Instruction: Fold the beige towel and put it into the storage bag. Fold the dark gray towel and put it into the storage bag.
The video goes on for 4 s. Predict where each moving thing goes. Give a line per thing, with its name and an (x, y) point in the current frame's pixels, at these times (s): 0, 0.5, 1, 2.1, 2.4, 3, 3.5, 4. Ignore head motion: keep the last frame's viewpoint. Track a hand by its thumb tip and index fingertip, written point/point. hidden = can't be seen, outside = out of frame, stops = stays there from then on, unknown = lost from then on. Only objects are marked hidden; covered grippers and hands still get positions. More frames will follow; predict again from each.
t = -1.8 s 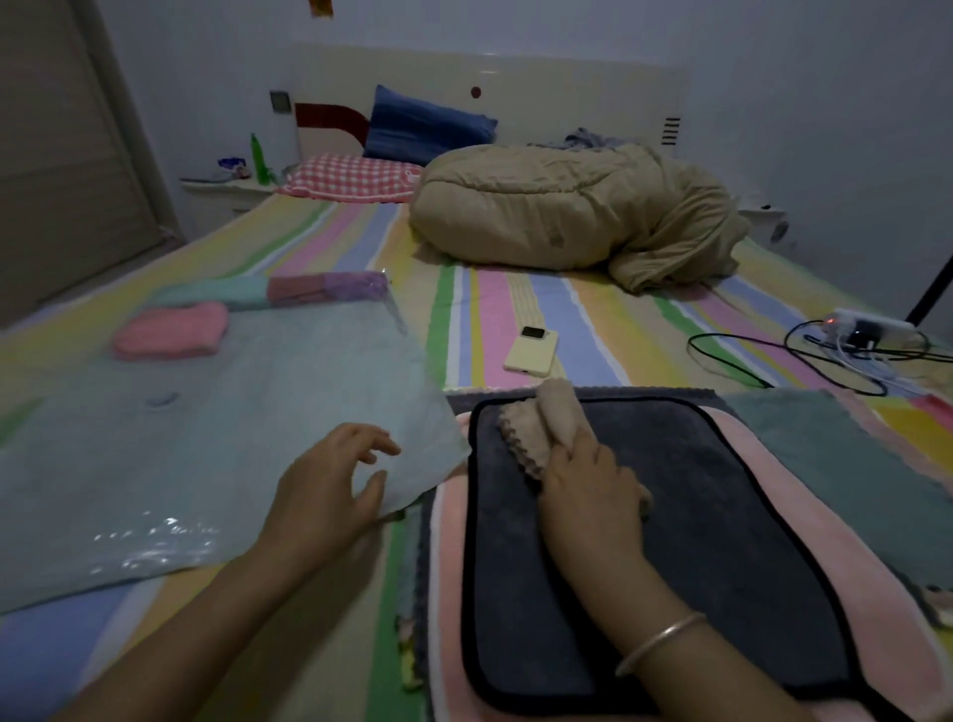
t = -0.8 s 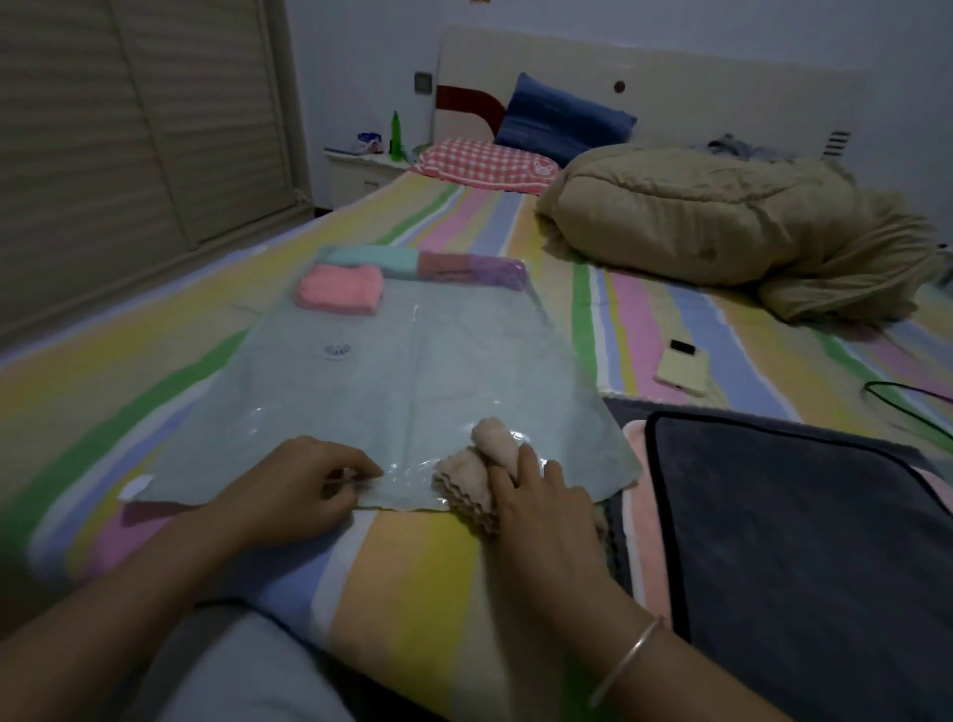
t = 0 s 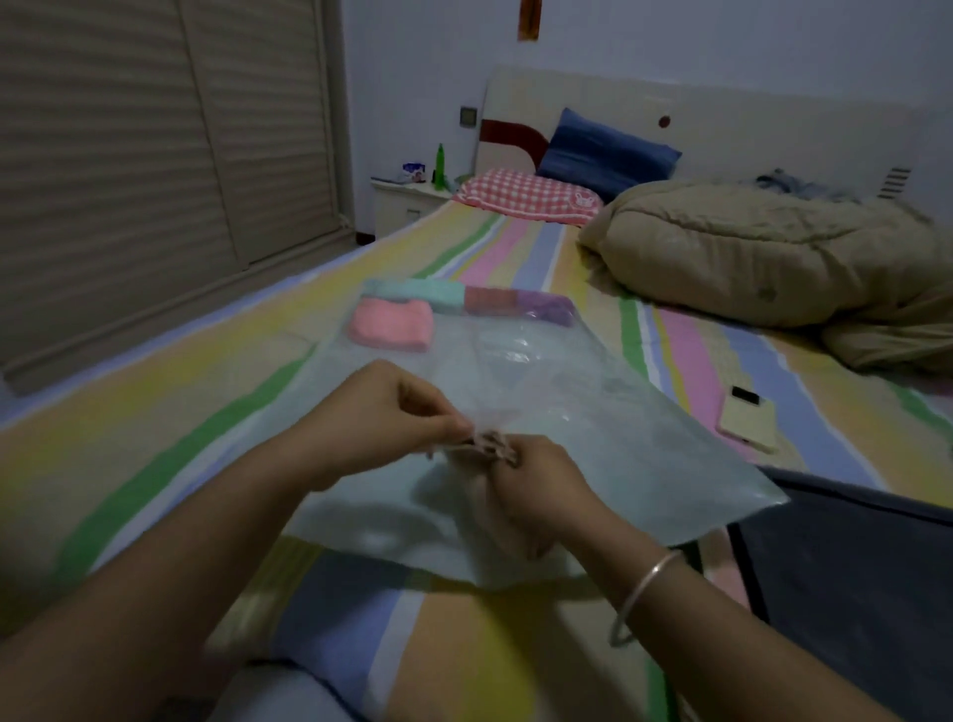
beige towel: (491, 476) (472, 355) (463, 340) (467, 323) (473, 333) stops
dark gray towel with purple reverse: (864, 603) (864, 603) (864, 603) (864, 603) (864, 603) (864, 603) (864, 603) (874, 641)
clear plastic storage bag: (499, 424) (478, 395) (461, 393) (451, 393) (459, 430) stops
left hand: (473, 422)/(471, 430) (365, 332)/(379, 325) (361, 352)/(369, 338) (365, 369)/(375, 349) (368, 390)/(371, 375) (765, 569)/(757, 536) (627, 597)/(676, 577) outside
right hand: (490, 455)/(480, 457) (481, 352)/(492, 320) (465, 327)/(465, 330) (447, 345)/(457, 334) (452, 406)/(462, 390) (788, 668)/(761, 650) outside outside

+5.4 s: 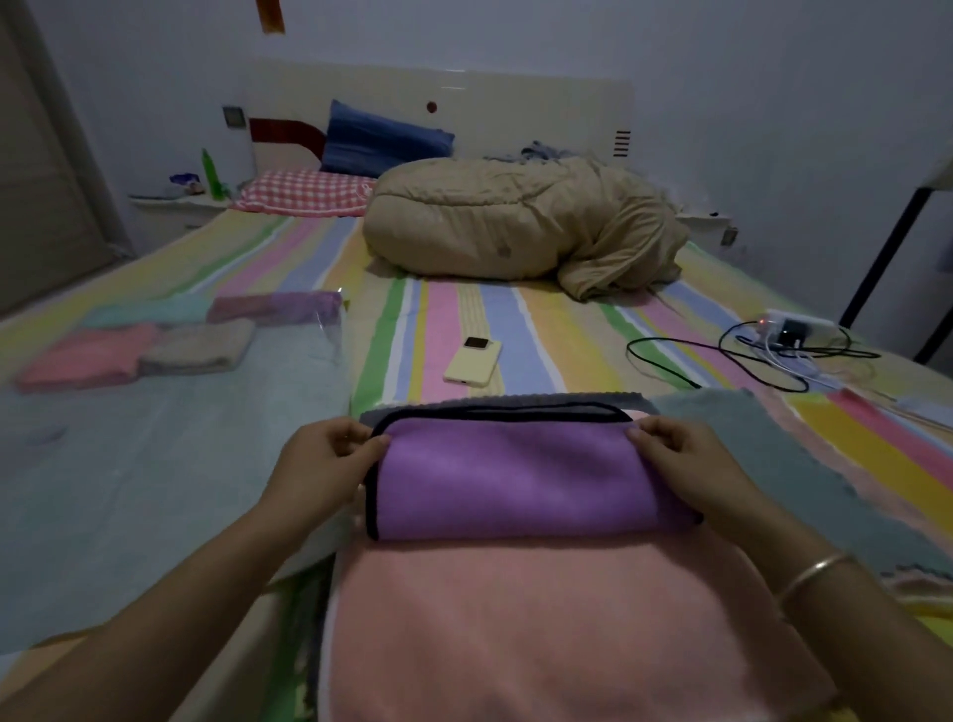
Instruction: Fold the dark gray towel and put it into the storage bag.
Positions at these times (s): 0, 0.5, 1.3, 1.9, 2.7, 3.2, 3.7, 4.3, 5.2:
dark gray towel with purple reverse: (521, 476) (512, 457) (517, 454) (449, 451) (445, 434) (438, 439) (434, 435) (392, 476) (10, 562)
clear plastic storage bag: (164, 454) (164, 454) (164, 454) (164, 454) (164, 454) (164, 454) (164, 454) (119, 458) (59, 460)
left hand: (386, 435)/(382, 450) (394, 426)/(386, 438) (530, 459)/(519, 421) (415, 445)/(394, 395) (414, 455)/(446, 446) (215, 591)/(234, 537) (153, 555)/(172, 549) (111, 560)/(157, 566) (45, 548)/(86, 536)
right hand: (627, 428)/(617, 438) (593, 399)/(611, 395) (609, 433)/(611, 423) (496, 424)/(519, 406) (431, 451)/(463, 445) (430, 465)/(455, 457) (445, 461)/(464, 452) (354, 504)/(410, 488) (62, 617)/(79, 552)

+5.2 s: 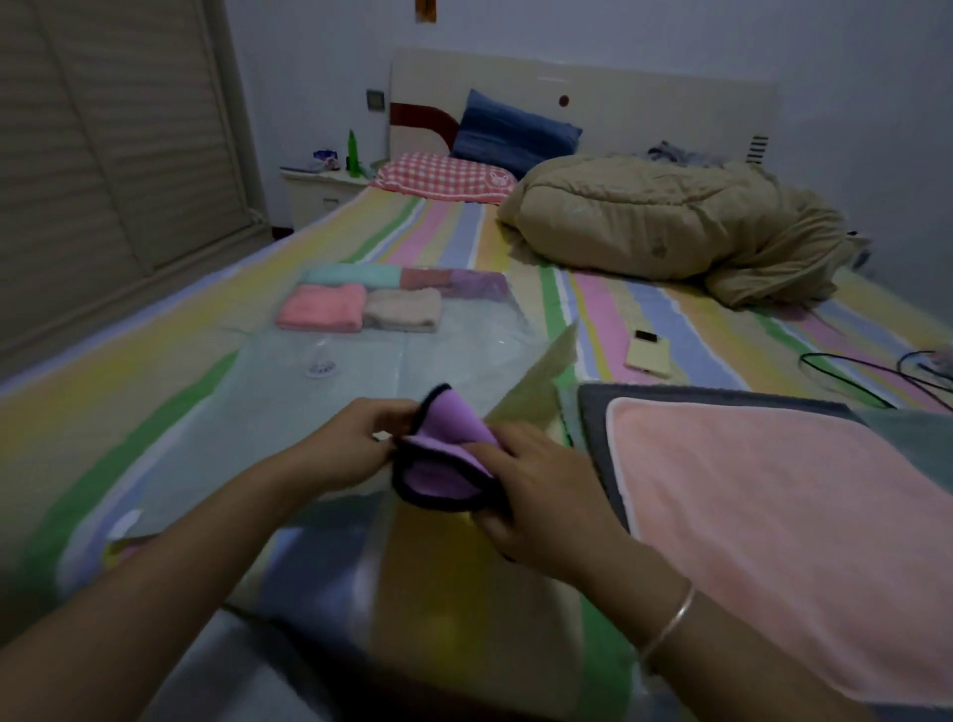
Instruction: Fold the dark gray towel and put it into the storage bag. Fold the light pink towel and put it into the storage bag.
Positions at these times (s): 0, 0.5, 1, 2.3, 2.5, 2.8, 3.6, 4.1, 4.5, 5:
dark gray towel with purple reverse: (447, 454) (440, 443) (465, 348) (480, 308) stops
light pink towel: (789, 529) (789, 529) (789, 529) (789, 529) (789, 529) (789, 529) (789, 529) (757, 517) (738, 497) (687, 483)
clear plastic storage bag: (365, 387) (379, 381) (396, 404) stops
left hand: (406, 452)/(445, 447) (427, 413)/(476, 396) (427, 347)/(449, 345) (403, 355)/(396, 351) (403, 346)/(392, 329) (398, 360)/(392, 351) (650, 508)/(638, 472) (753, 659)/(745, 616) (678, 526)/(673, 538) (614, 385)/(605, 398)
right hand: (476, 502)/(463, 457) (437, 449)/(446, 425) (448, 359)/(457, 349) (458, 326)/(459, 305) (453, 321)/(460, 305) (447, 367)/(461, 366) (798, 671)/(787, 599) (889, 673)/(861, 646) outside (874, 425)/(885, 430)

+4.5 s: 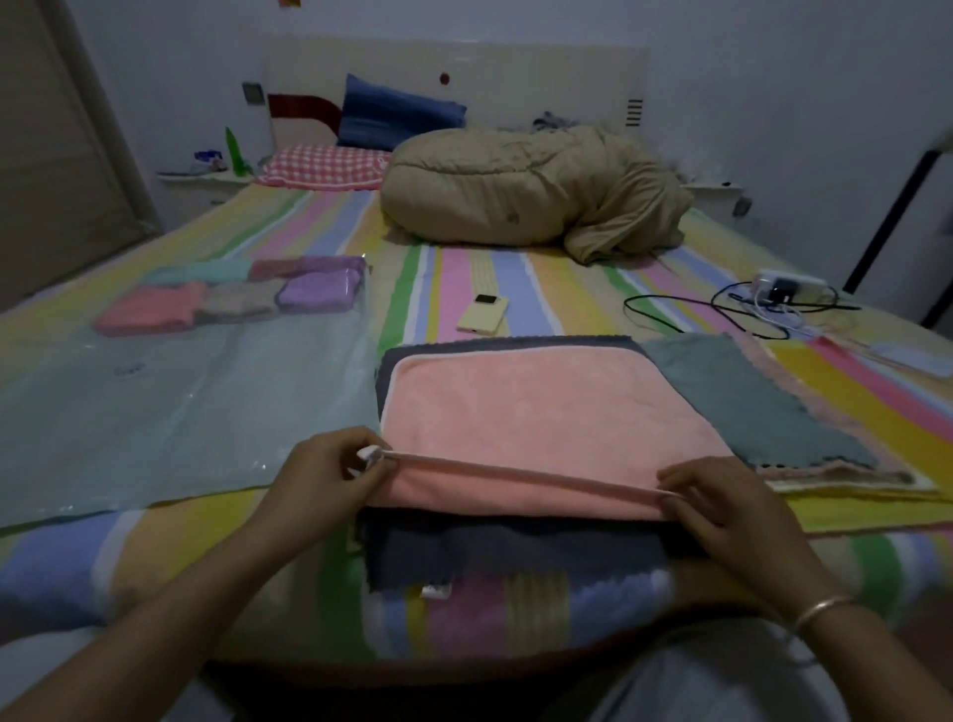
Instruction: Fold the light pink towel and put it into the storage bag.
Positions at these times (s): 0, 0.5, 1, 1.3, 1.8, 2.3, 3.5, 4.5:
light pink towel: (543, 432) (526, 444) (519, 463) (533, 439) (524, 422) (495, 407) (511, 441) (466, 414)
left hand: (395, 457)/(389, 468) (395, 344)/(392, 357) (396, 356)/(391, 360) (463, 358)/(468, 326) (558, 402)/(556, 369) (400, 346)/(416, 357) (479, 387)/(479, 354) (386, 338)/(391, 339)
right hand: (665, 495)/(665, 493) (624, 348)/(631, 351) (608, 351)/(620, 342) (636, 397)/(663, 378) (649, 399)/(670, 389) (426, 409)/(412, 366) (500, 370)/(496, 350) (403, 422)/(413, 385)

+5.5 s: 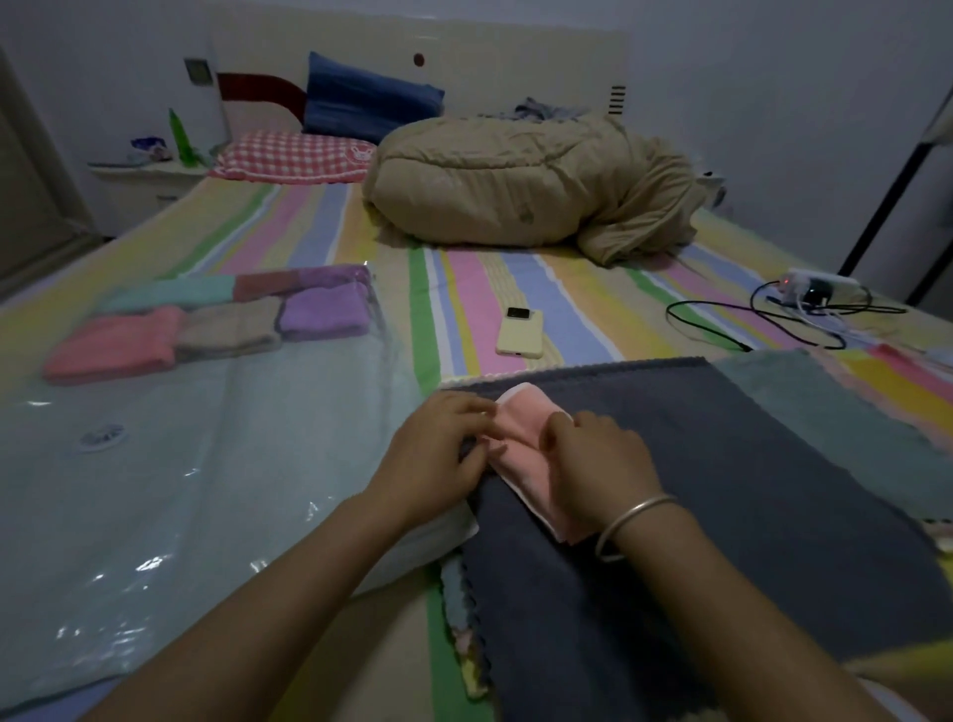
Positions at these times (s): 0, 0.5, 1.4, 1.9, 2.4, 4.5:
light pink towel: (529, 450) (518, 423) (47, 689) outside (77, 510) (142, 276)
clear plastic storage bag: (216, 454) (216, 454) (197, 454) (193, 448) (205, 439) (241, 354)
left hand: (487, 442)/(505, 441) (288, 638)/(308, 521) (53, 652)/(42, 665) outside/(13, 586) outside (82, 343)/(80, 316)
right hand: (536, 447)/(547, 435) (556, 441)/(557, 417) (150, 709)/(79, 639) (107, 691)/(30, 616) (76, 513)/(77, 489) (153, 282)/(164, 274)

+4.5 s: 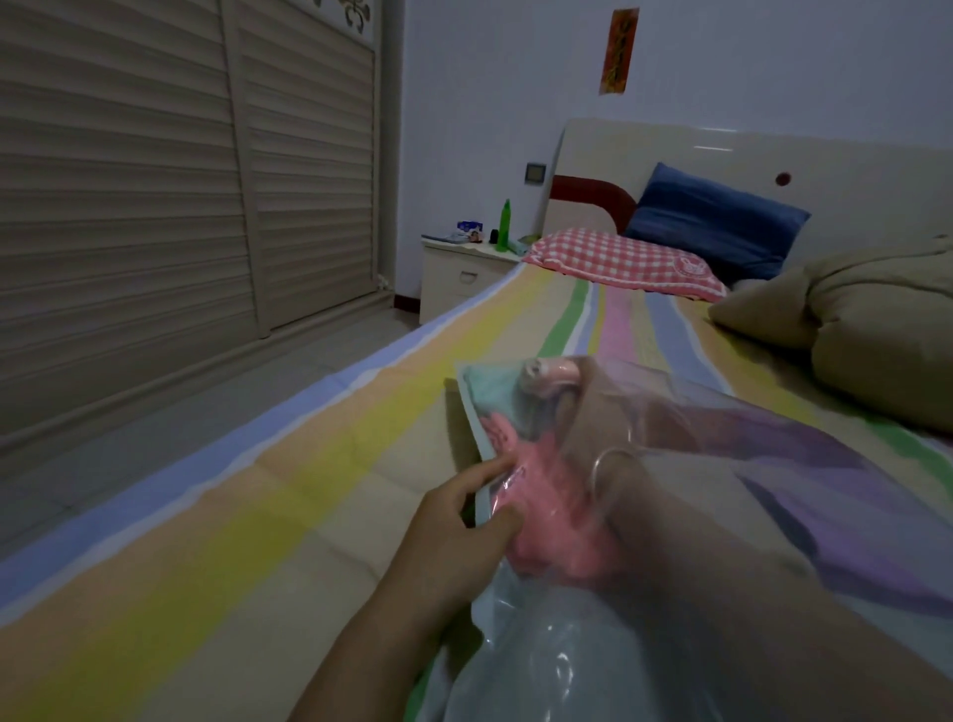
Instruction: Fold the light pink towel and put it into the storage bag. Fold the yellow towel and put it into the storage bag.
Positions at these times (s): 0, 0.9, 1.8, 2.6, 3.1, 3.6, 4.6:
light pink towel: (552, 380) (575, 411) stops
clear plastic storage bag: (670, 558) outside stops
left hand: (517, 499)/(526, 447) outside unknown

